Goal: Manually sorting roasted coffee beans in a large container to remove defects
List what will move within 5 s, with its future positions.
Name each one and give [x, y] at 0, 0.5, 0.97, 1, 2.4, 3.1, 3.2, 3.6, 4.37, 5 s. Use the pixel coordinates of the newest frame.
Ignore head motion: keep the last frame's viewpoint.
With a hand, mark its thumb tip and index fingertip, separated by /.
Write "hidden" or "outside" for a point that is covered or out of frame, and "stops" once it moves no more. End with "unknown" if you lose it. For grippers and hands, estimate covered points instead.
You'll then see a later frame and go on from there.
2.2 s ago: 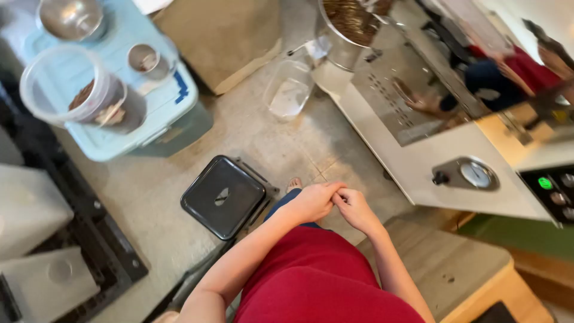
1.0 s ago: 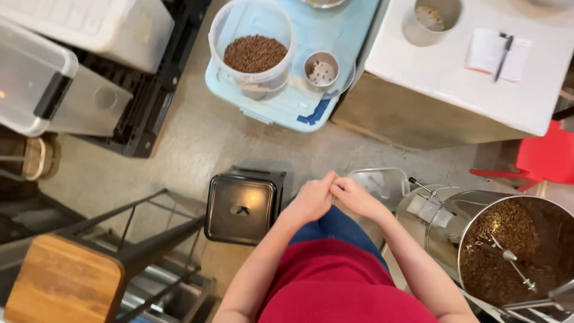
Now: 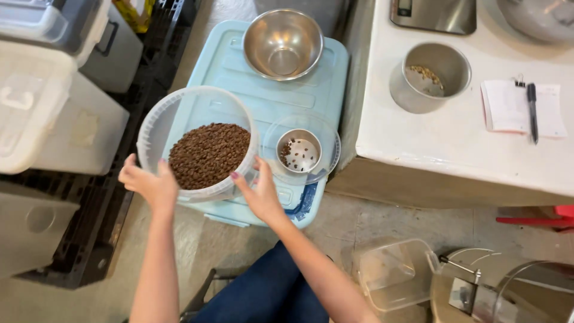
clear plastic bucket of roasted coffee beans: [200, 144] [233, 100] [278, 92] [279, 91] [272, 74] [275, 76] [274, 76] [273, 76] stops
left hand: [166, 161]/[136, 155] [213, 152]/[182, 136] [233, 120]/[217, 108] [234, 120]/[218, 107] [234, 121]/[220, 101] [235, 121]/[222, 102] [237, 118]/[220, 102] [236, 119]/[220, 104] [237, 122]/[222, 104] [239, 123]/[224, 105]
right hand: [231, 174]/[253, 157] [274, 130]/[299, 91] [341, 121]/[347, 82] [341, 119]/[346, 81] [316, 76]/[306, 73] [275, 93]/[270, 93] [275, 97]/[264, 93] [293, 88]/[287, 76] [266, 76]/[262, 72] [280, 60]/[276, 66]

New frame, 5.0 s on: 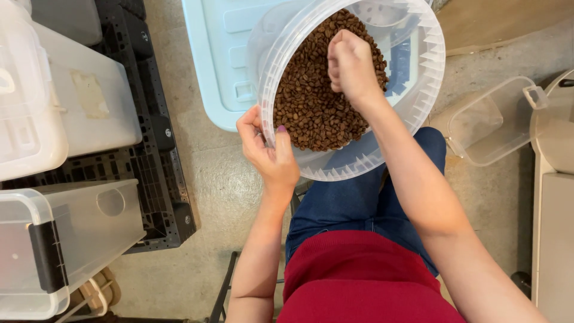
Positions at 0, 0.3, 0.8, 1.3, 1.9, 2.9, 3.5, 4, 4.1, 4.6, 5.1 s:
right hand: [337, 48]/[331, 56] [326, 61]/[317, 62] [301, 73]/[291, 72] [280, 85]/[271, 71] [281, 83]/[274, 79] [287, 102]/[277, 96] [314, 100]/[302, 111] [333, 69]/[326, 62] [311, 55]/[303, 43] [281, 48]/[283, 47] [317, 49]/[309, 61]

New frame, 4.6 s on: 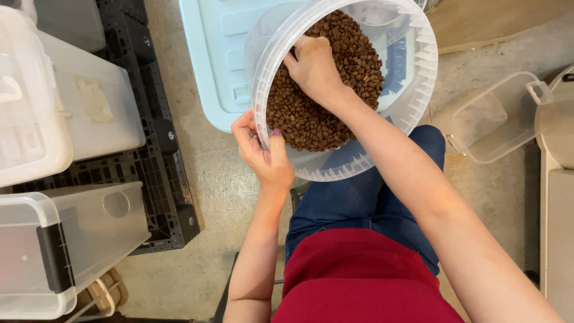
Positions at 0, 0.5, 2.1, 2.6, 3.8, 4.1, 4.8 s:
left hand: [275, 136]/[258, 111] [273, 137]/[256, 111] [269, 135]/[251, 108] [276, 133]/[257, 110] [279, 128]/[262, 102] stops
right hand: [282, 52]/[283, 51] [316, 52]/[309, 64] unknown

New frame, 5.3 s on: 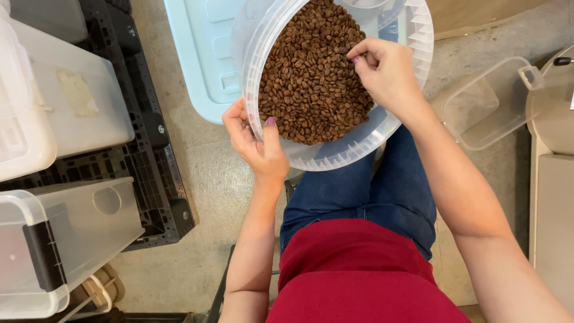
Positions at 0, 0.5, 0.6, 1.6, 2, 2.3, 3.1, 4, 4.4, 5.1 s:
right hand: [359, 60]/[352, 57] [360, 65]/[353, 67] [360, 65]/[353, 68] [347, 70]/[343, 59] [346, 68]/[344, 62] [351, 54]/[348, 54] [357, 89]/[347, 86] [319, 122]/[307, 113] [360, 91]/[358, 79] [316, 80]/[309, 75]

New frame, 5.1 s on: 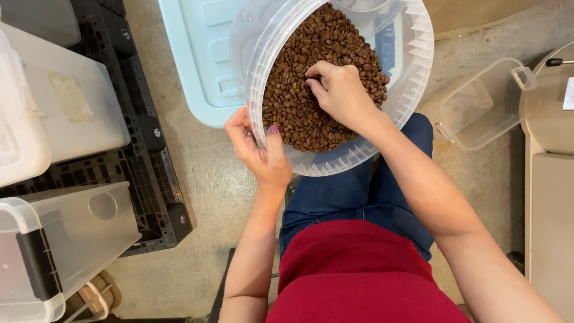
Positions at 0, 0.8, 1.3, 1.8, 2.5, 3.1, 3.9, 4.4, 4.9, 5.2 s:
right hand: [314, 81]/[307, 77] [320, 87]/[305, 94] [275, 103]/[271, 101] [319, 104]/[310, 116] [307, 50]/[304, 43] [314, 26]/[320, 45] [321, 60]/[319, 55] [320, 28]/[314, 38] [297, 31]/[302, 46] [294, 14]/[294, 15]

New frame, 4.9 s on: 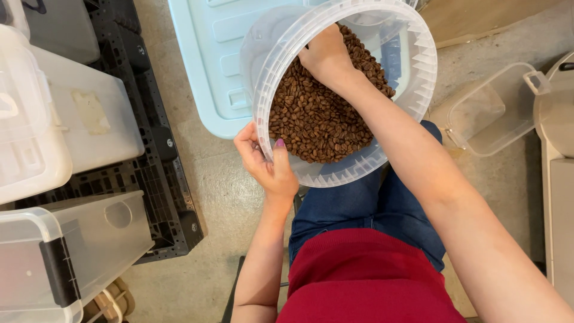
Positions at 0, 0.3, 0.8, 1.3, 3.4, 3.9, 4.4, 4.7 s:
clear plastic bucket of roasted coffee beans: [339, 92] [334, 91] [334, 92] [334, 94] [325, 104] [336, 97] stops
left hand: [282, 140]/[261, 122] [273, 138]/[250, 122] [271, 139]/[245, 122] [272, 140]/[246, 125] [260, 147]/[238, 130] [267, 147]/[247, 122] [270, 146]/[251, 123] [272, 148]/[252, 124]
right hand: [301, 33]/[306, 48] [297, 17]/[298, 17] [262, 33]/[267, 42] [257, 44]/[259, 46] unknown

